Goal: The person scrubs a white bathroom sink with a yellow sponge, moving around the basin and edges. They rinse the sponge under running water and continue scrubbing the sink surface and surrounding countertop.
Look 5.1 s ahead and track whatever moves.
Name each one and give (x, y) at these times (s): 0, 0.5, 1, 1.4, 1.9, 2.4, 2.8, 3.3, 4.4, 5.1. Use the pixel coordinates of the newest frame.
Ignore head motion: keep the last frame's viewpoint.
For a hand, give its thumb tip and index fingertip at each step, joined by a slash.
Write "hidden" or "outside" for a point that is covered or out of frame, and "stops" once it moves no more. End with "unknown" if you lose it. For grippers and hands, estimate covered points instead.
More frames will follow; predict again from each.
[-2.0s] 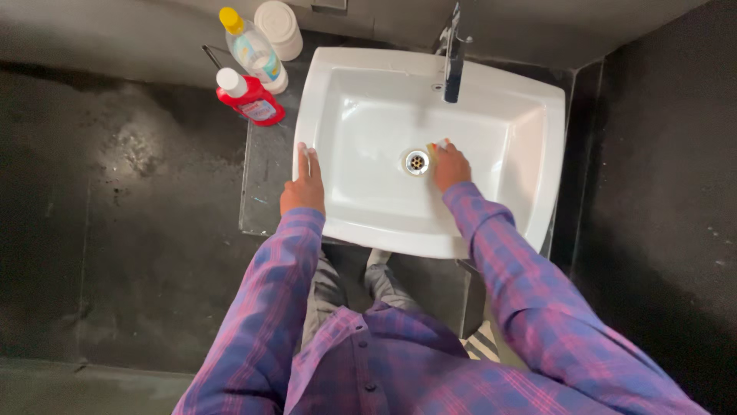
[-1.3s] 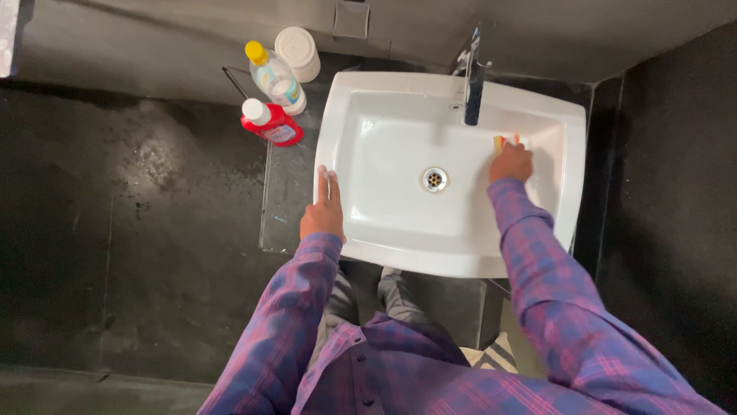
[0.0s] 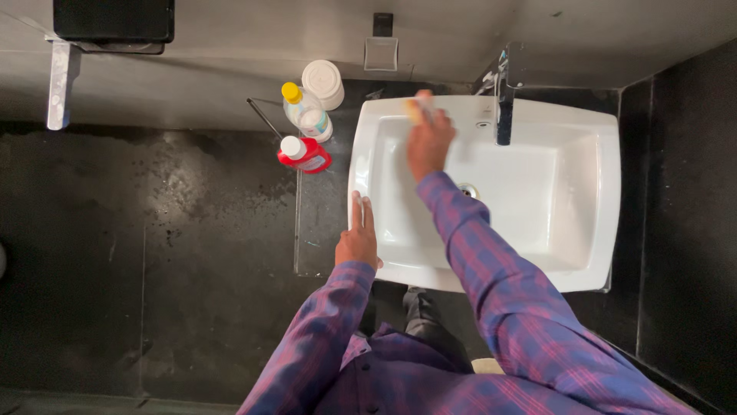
yellow and orange scrubber: (420, 110) (362, 190) (362, 198) (364, 193) (413, 281) (378, 279) (477, 300) (374, 269) (425, 277) (468, 283)
left hand: (378, 264)/(361, 198) (374, 264)/(359, 211) (347, 265)/(344, 247) (342, 275)/(345, 258) (353, 284)/(353, 265) (354, 293)/(361, 276) (351, 289)/(364, 271) (351, 288)/(370, 270) (350, 292)/(373, 267) (355, 295)/(378, 269)
right hand: (420, 129)/(415, 101) (376, 202)/(364, 188) (377, 212)/(376, 211) (382, 203)/(366, 197) (424, 288)/(410, 277) (382, 293)/(378, 282) (470, 299)/(485, 302) (375, 267)/(375, 258) (425, 277)/(419, 270) (464, 278)/(459, 276)

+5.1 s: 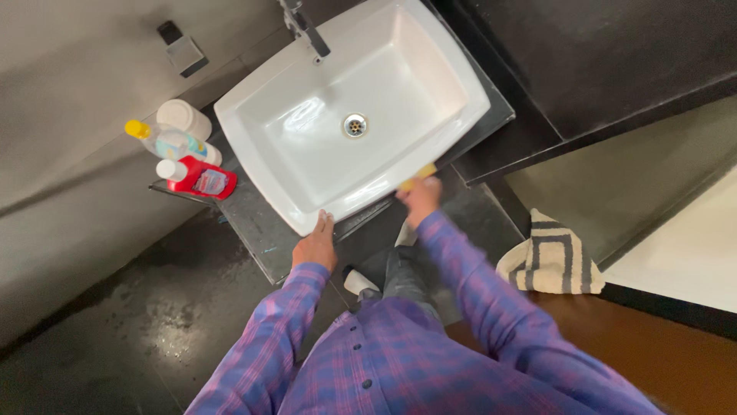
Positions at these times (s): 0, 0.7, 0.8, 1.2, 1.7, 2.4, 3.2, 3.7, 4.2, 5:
yellow and orange scrubber: (418, 179) (457, 153) (428, 176) (455, 159) (459, 124) (474, 118) (402, 177) (392, 167) (457, 126) (318, 156)
left hand: (324, 248)/(329, 215) (337, 242)/(344, 211) (346, 239)/(353, 207) (380, 219)/(389, 190) (404, 200)/(410, 171) (411, 200)/(415, 167) (352, 243)/(348, 219) (333, 235)/(330, 219) (342, 216)/(291, 197) (354, 214)/(295, 194)
right hand: (412, 178)/(408, 180) (449, 153)/(450, 146) (423, 176)/(426, 172) (455, 157)/(454, 147) (465, 137)/(455, 122) (477, 131)/(470, 119) (405, 186)/(401, 176) (397, 164)/(394, 165) (460, 124)/(466, 119) (336, 155)/(323, 155)

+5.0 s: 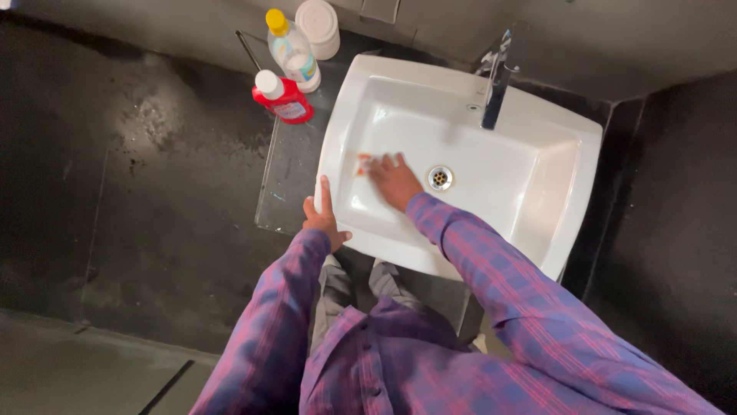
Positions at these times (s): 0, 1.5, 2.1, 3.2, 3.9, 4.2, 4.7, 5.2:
yellow and orange scrubber: (366, 165) (440, 228) (439, 228) (375, 124) (494, 155) (385, 139) (376, 147) (452, 125)
right hand: (381, 179)/(371, 167) (441, 231)/(449, 230) (446, 234)/(450, 232) (381, 139)/(378, 130) (485, 169)/(484, 147) (392, 162)/(376, 148) (383, 163)/(373, 150) (451, 152)/(447, 132)

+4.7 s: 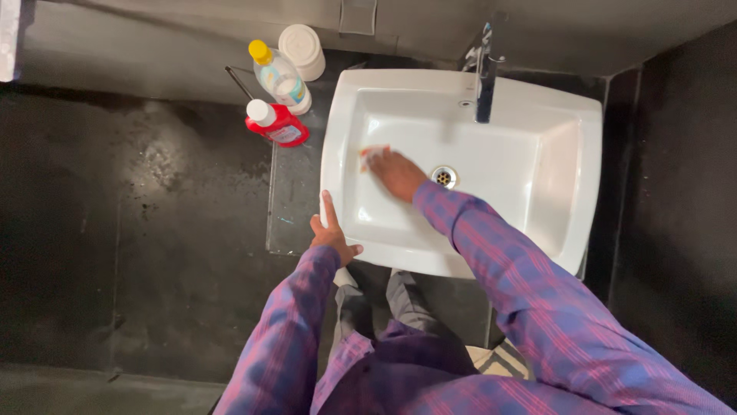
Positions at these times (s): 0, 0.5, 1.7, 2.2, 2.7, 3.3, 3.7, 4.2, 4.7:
yellow and orange scrubber: (372, 157) (445, 125) (396, 194) (379, 203) (372, 203) (368, 216) (433, 146) (393, 184) (375, 217)
right hand: (381, 172)/(369, 160) (448, 151)/(442, 132) (402, 201)/(396, 194) (387, 210)/(379, 203) (391, 209)/(375, 203) (390, 226)/(371, 224) (448, 180)/(434, 153) (416, 198)/(399, 186) (391, 224)/(374, 215)

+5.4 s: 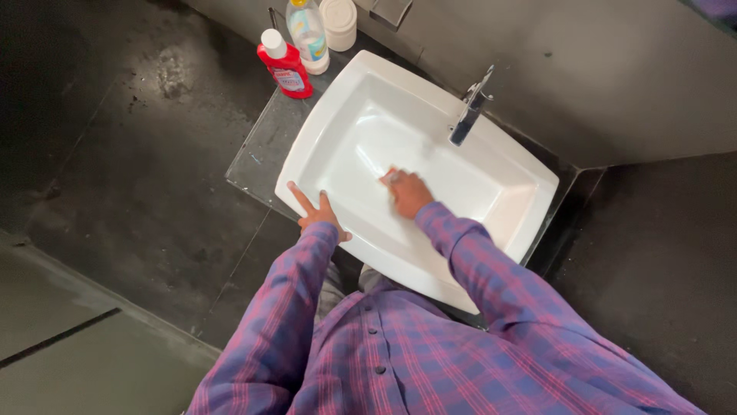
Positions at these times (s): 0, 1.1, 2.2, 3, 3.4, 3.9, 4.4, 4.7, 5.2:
yellow and orange scrubber: (390, 178) (461, 189) (467, 207) (496, 188) (473, 208) (448, 202) (471, 174) (494, 180) (464, 177)
left hand: (349, 239)/(321, 192) (352, 249)/(324, 205) (393, 263)/(392, 250) (394, 260)/(397, 245) (398, 262)/(407, 240) (399, 264)/(406, 242) (402, 265)/(406, 246) (398, 265)/(405, 243) (396, 266)/(399, 249)
right hand: (397, 194)/(385, 183) (467, 198)/(458, 194) (464, 216)/(461, 215) (492, 191)/(493, 190) (470, 209)/(469, 208) (446, 208)/(442, 207) (467, 187)/(463, 177) (477, 199)/(486, 181) (462, 200)/(466, 179)

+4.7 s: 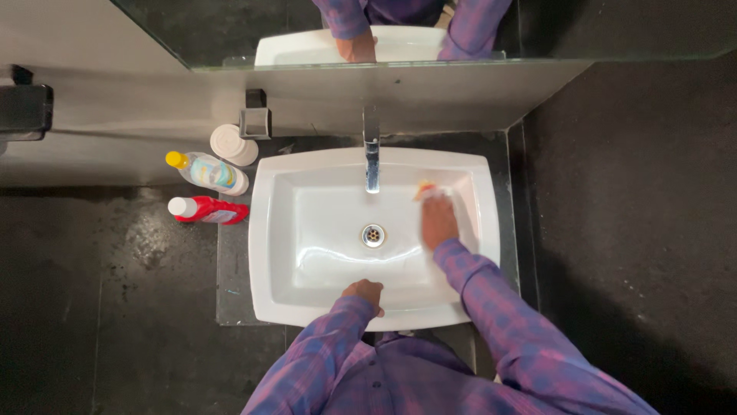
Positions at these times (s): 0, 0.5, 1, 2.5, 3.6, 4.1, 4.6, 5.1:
yellow and orange scrubber: (430, 191) (404, 203) (419, 205) (393, 147) (454, 179) (385, 237) (314, 297) (317, 332)
left hand: (380, 314)/(380, 289) (380, 315)/(378, 296) (381, 315)/(378, 296) (381, 314)/(379, 292) (376, 312)/(374, 298) (373, 315)/(373, 295) (303, 332)/(302, 321) (308, 347)/(299, 333)
right hand: (424, 216)/(424, 196) (413, 223)/(406, 204) (417, 206)/(421, 206) (390, 168)/(385, 156) (455, 203)/(456, 197) (438, 273)/(440, 273) (323, 299)/(320, 292) (334, 346)/(322, 341)

